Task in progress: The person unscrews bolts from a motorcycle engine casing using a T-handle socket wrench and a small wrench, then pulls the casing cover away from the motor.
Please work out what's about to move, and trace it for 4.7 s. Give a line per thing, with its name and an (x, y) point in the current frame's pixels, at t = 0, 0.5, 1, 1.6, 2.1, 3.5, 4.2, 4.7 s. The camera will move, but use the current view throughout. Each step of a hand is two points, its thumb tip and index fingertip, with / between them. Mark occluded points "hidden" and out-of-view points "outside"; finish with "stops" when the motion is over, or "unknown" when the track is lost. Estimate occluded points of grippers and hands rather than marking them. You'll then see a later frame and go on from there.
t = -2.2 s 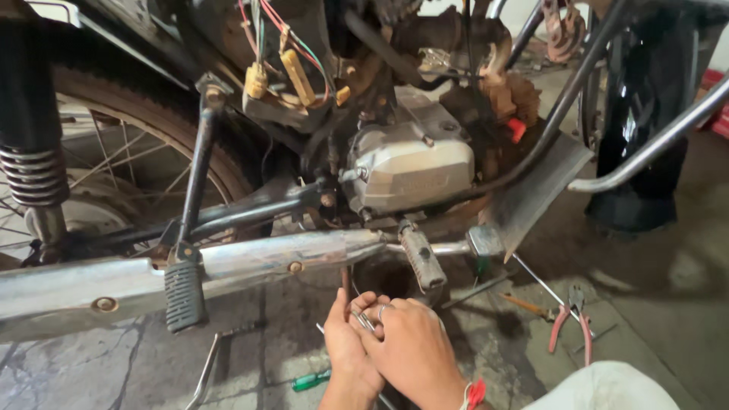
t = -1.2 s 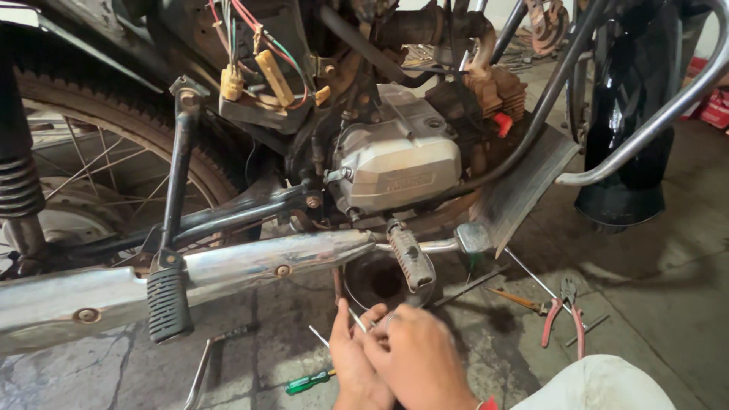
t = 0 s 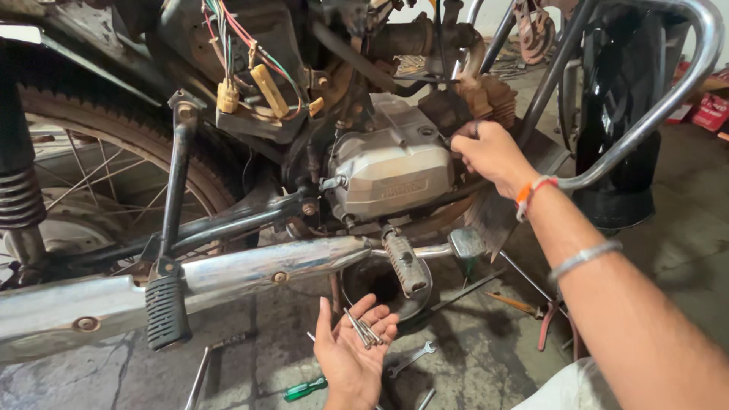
bunch of long steel bolts: (363, 329) (401, 358) (396, 383) (399, 366) hidden (393, 375) (387, 370) (395, 377)
long steel bolt: hidden hidden hidden hidden hidden (429, 210) (439, 346) hidden
left hand: (320, 302)/(372, 299) (365, 318)/(411, 333) (370, 342)/(395, 362) (374, 321)/(403, 348) (384, 333)/(390, 362) (383, 328)/(390, 356) (368, 326)/(382, 351) (386, 335)/(389, 360)
right hand: (455, 142)/(453, 150) (442, 295)/(440, 288) (476, 203)/(467, 210) (477, 277)/(478, 280) (459, 194)/(456, 189) (429, 212)/(437, 215) (415, 349)/(413, 342) (405, 216)/(407, 218)

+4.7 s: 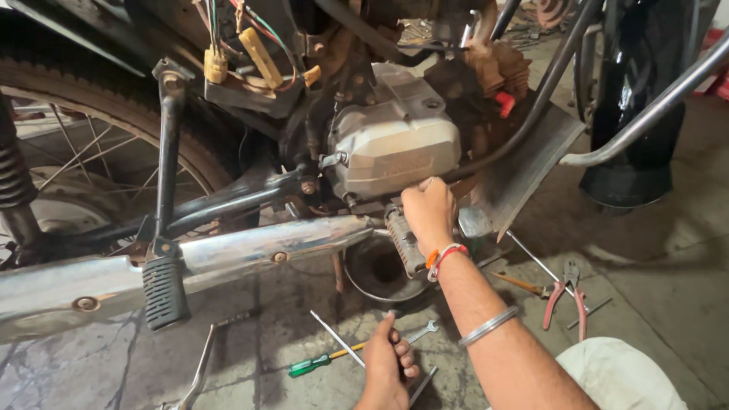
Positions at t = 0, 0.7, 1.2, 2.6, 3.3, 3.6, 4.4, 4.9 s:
bunch of long steel bolts: (398, 354) (402, 351) (402, 353) hidden hidden hidden hidden (336, 319)
left hand: (388, 312)/(391, 337) (397, 314)/(398, 336) (398, 315)/(399, 336) (361, 292)/(371, 303) (376, 303)/(388, 305) (376, 299)/(391, 303) (357, 294)/(376, 290) (319, 280)/(347, 289)
right hand: (410, 189)/(412, 192) (399, 190)/(402, 192) (396, 192)/(401, 198) (356, 260)/(363, 256) (354, 205)/(365, 198) (352, 205)/(370, 198) (356, 207)/(356, 205) (354, 303)/(361, 292)

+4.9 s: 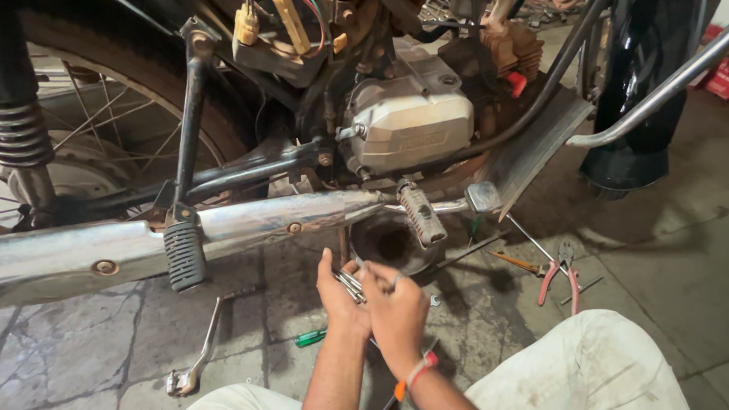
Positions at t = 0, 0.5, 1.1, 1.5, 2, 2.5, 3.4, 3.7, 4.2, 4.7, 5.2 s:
bunch of long steel bolts: (351, 286) (367, 298) (366, 295) (366, 298) (383, 310) (433, 294) (513, 268) stops
left hand: (327, 254)/(354, 264) (351, 259)/(354, 280) (352, 260)/(356, 281) (351, 265)/(357, 282) (374, 294)/(378, 295) (465, 277)/(463, 274) (478, 250)/(476, 261) (466, 296)/(457, 296) (345, 134)/(344, 136) (311, 102)/(317, 113) (349, 105)/(327, 115)
right hand: (365, 274)/(372, 264) (370, 333)/(369, 308) (358, 348)/(348, 332) (409, 359)/(393, 355) (542, 246)/(532, 233) (580, 251)/(588, 245) (582, 259)/(587, 253) (583, 260)/(587, 248) (576, 258)/(575, 253) (564, 255)/(564, 248) (535, 252)/(531, 248)

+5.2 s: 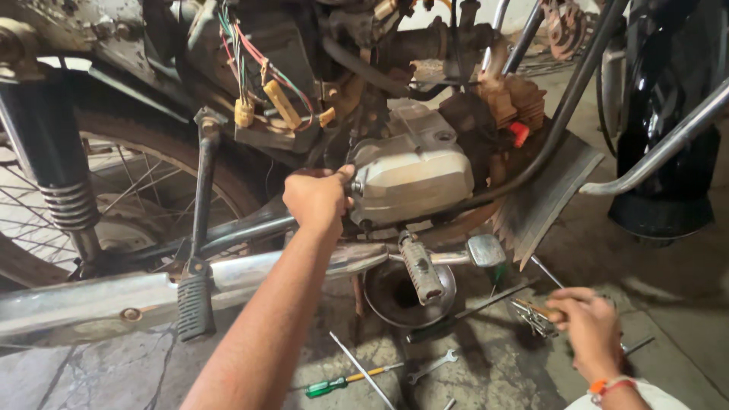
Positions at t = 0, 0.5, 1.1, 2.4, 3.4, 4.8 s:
left hand: (348, 167)/(331, 176) (344, 176)/(325, 177) (343, 172)/(335, 188) (336, 163)/(343, 186) (350, 161)/(339, 175) (348, 161)/(342, 186)
right hand: (560, 301)/(556, 296) (428, 308)/(428, 316) (467, 310)/(461, 308) (339, 153)/(366, 152) (468, 114)/(477, 132) (446, 126)/(440, 160)

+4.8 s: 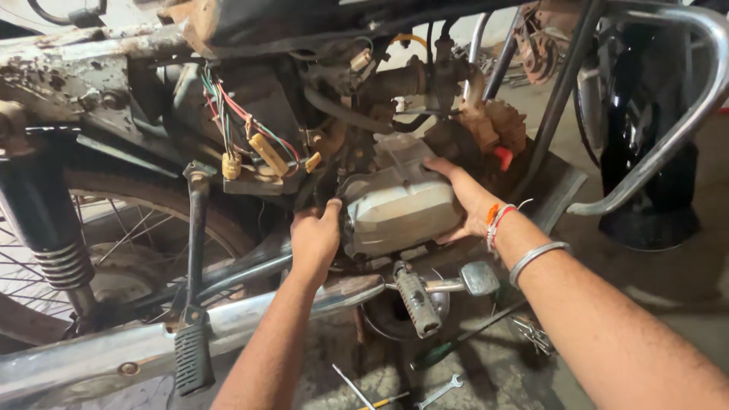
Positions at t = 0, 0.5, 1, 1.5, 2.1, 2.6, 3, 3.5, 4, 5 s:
right hand: (427, 156)/(425, 185) (423, 160)/(425, 182) (427, 163)/(427, 180) (498, 283)/(502, 280) (436, 311)/(435, 319) (436, 302)/(438, 313) (509, 268)/(506, 274) (433, 161)/(435, 174) (425, 164)/(422, 190) (431, 157)/(419, 171)

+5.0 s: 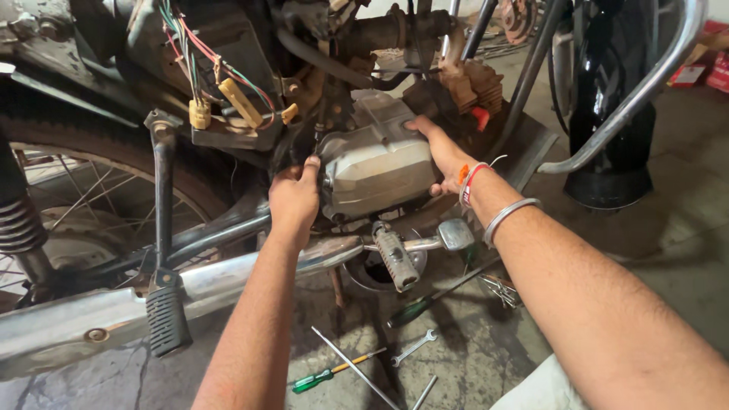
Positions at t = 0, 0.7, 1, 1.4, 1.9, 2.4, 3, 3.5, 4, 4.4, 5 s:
silver engine casing cover: (378, 167) (380, 166) (383, 167) (385, 168) (383, 169) (369, 179) stops
left hand: (314, 157)/(313, 173) (313, 157)/(314, 178) (316, 156)/(316, 175) (318, 156)/(314, 172) (317, 159)/(315, 182) (313, 165)/(303, 192) (317, 211)/(312, 198) (324, 213)/(326, 224) (308, 225)/(309, 246) (307, 221)/(307, 225) (314, 202)/(322, 203)
right hand: (416, 117)/(403, 134) (414, 115)/(416, 143) (442, 121)/(444, 128) (456, 160)/(423, 126) (458, 156)/(447, 130) (434, 163)/(428, 143) (330, 183)/(298, 191) (324, 182)/(301, 194) (330, 189)/(320, 183) (334, 185)/(318, 185) (329, 188)/(311, 184)

